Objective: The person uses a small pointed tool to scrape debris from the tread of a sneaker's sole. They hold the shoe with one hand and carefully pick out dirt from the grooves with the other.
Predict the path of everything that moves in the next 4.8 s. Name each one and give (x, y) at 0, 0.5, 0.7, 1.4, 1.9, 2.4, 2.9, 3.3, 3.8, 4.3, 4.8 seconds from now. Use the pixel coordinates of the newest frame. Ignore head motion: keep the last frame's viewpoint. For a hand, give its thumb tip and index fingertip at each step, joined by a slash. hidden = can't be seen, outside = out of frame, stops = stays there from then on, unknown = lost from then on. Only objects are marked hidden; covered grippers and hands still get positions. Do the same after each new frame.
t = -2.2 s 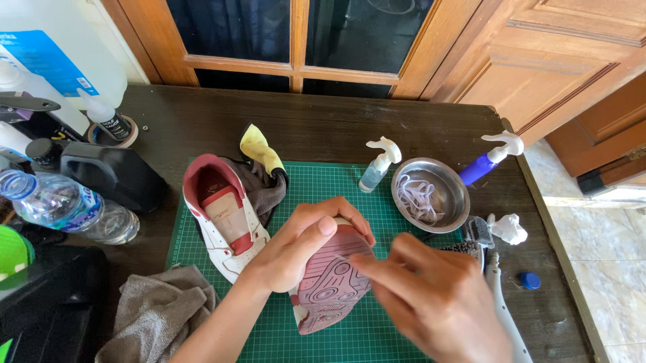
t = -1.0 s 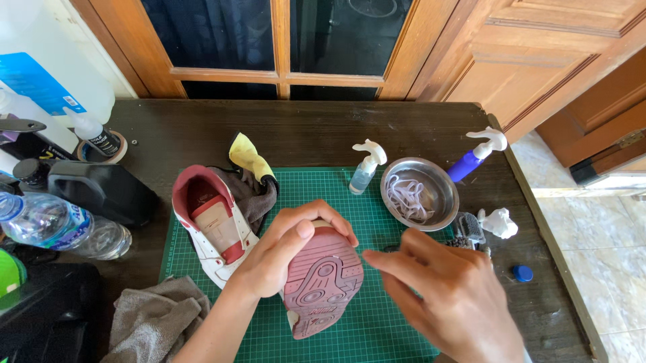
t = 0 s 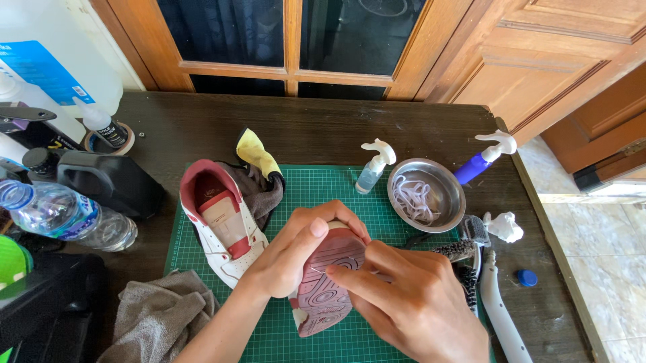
white and red sneaker: (323, 282) (325, 283) (322, 282) (323, 274) (325, 272) (324, 273) (328, 273) (321, 267) stops
small thin metal pick: (322, 269) (328, 271) (333, 268) (370, 247) (336, 265) (325, 265) (347, 257) (339, 245) (348, 246) stops
left hand: (324, 222)/(363, 241) (328, 225)/(367, 246) (325, 222)/(365, 243) (305, 209)/(346, 227) (307, 210)/(351, 226) (306, 209)/(359, 230) (303, 212)/(355, 229) (295, 204)/(344, 223) (296, 201)/(343, 220) stops
right hand: (349, 279)/(334, 272) (356, 277)/(340, 272) (361, 273)/(345, 270) (394, 260)/(382, 251) (363, 275)/(344, 270) (353, 271)/(335, 264) (371, 270)/(357, 259) (364, 257)/(349, 244) (371, 258)/(358, 248) stops

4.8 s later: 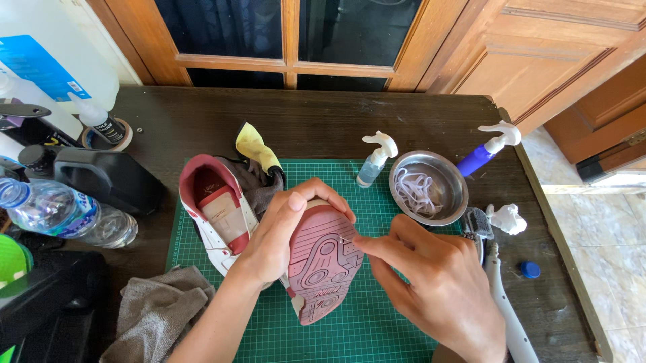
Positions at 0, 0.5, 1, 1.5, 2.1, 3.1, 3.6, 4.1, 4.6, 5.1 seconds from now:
white and red sneaker: (324, 263) (325, 263) (322, 263) (321, 260) (316, 253) (311, 251) stops
small thin metal pick: (350, 240) (353, 243) (345, 239) (386, 217) (340, 232) (318, 249) (330, 244) (327, 251) (325, 264) (330, 244)
left hand: (299, 196)/(347, 216) (300, 199)/(346, 216) (298, 194)/(346, 213) (292, 190)/(341, 210) (289, 191)/(337, 207) (288, 189)/(338, 206) (289, 191)/(338, 206) (287, 187)/(332, 200) stops
right hand: (371, 251)/(359, 241) (375, 256)/(365, 247) (337, 247)/(351, 238) (375, 237)/(388, 223) (360, 242)/(355, 239) (339, 254)/(333, 255) (355, 254)/(348, 253) (346, 256)/(345, 259) (333, 272)/(337, 276) (350, 252)/(343, 251)

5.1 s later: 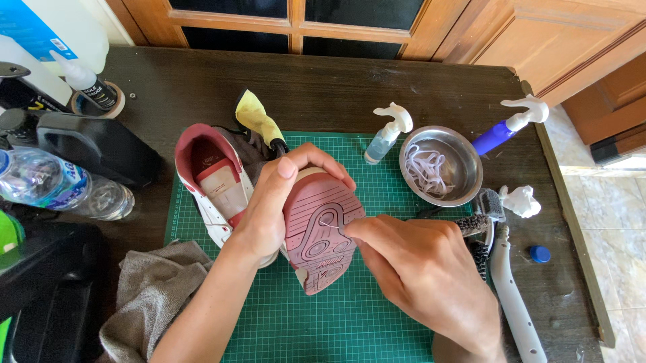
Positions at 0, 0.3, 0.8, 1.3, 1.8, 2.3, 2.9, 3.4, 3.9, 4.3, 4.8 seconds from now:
small thin metal pick: (337, 227) (339, 234) (354, 230) (360, 224) (368, 228) (363, 233) (375, 217) (368, 223) (368, 223) (373, 213) (361, 224)
right hand: (359, 236)/(352, 235) (355, 238)/(351, 238) (377, 240)/(370, 242) (382, 229)/(375, 231) (388, 233)/(383, 233) (378, 238)/(382, 245) (399, 224)/(391, 227) (388, 228)/(380, 230) (389, 229)/(383, 228) (397, 224)/(390, 223) (389, 241)/(371, 232)

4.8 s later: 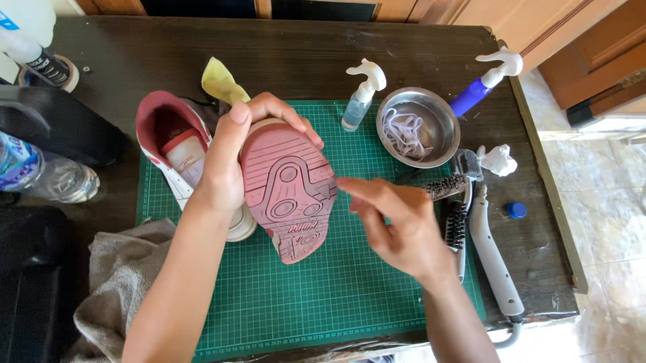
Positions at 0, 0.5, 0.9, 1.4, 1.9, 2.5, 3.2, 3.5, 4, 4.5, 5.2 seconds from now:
left hand: (241, 107)/(301, 132) (259, 117)/(311, 139) stops

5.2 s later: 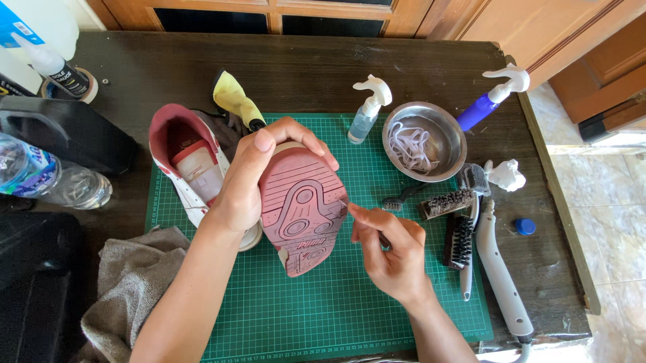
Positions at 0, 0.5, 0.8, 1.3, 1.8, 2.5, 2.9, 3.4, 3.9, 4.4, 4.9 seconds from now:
white and red sneaker: (303, 211) (303, 207) (307, 209) (305, 210) (311, 213) (312, 218) (314, 216) (316, 217) (316, 219) (316, 222) (312, 223)
small thin metal pick: (345, 204) (338, 209) (344, 211) (371, 204) (344, 215) (363, 215) (353, 218) (347, 227) (356, 220) (348, 225) (350, 226)
left hand: (267, 136)/(319, 156) (267, 134)/(319, 154) (272, 138)/(323, 159) (271, 137)/(318, 159) (286, 144)/(330, 167) (284, 151)/(329, 174) (287, 150)/(331, 170) (291, 150)/(335, 174) (291, 151)/(334, 173) (296, 158)/(337, 176) (287, 156)/(332, 180)
right hand: (363, 220)/(350, 210) (357, 222)/(343, 216) (364, 220)/(350, 217) (393, 220)/(377, 211) (369, 228)/(350, 222) (387, 230)/(368, 222) (380, 231)/(360, 225) (370, 236)/(353, 232) (382, 228)/(362, 223) (374, 230)/(354, 226) (375, 232)/(356, 232)

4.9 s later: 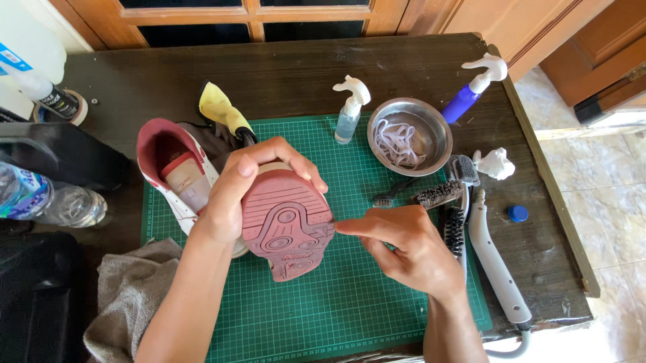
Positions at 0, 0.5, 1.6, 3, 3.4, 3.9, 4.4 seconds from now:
white and red sneaker: (287, 224) (288, 226) (286, 219) (256, 215) (286, 322) (288, 338) (292, 334)
small thin metal pick: (331, 225) (332, 225) (356, 204) (333, 212) (336, 275) (332, 295) (325, 293)
left hand: (253, 161)/(306, 181) (259, 164)/(308, 180) (253, 148)/(304, 164) (207, 116)/(247, 143) (249, 193)/(283, 225) (271, 255)/(296, 245) (275, 236)/(301, 252)
right hand: (357, 229)/(337, 230) (356, 231)/(336, 228) (376, 219)/(361, 206) (345, 226)/(338, 213) (346, 291)/(337, 283) (344, 305)/(335, 301) (356, 297)/(331, 294)

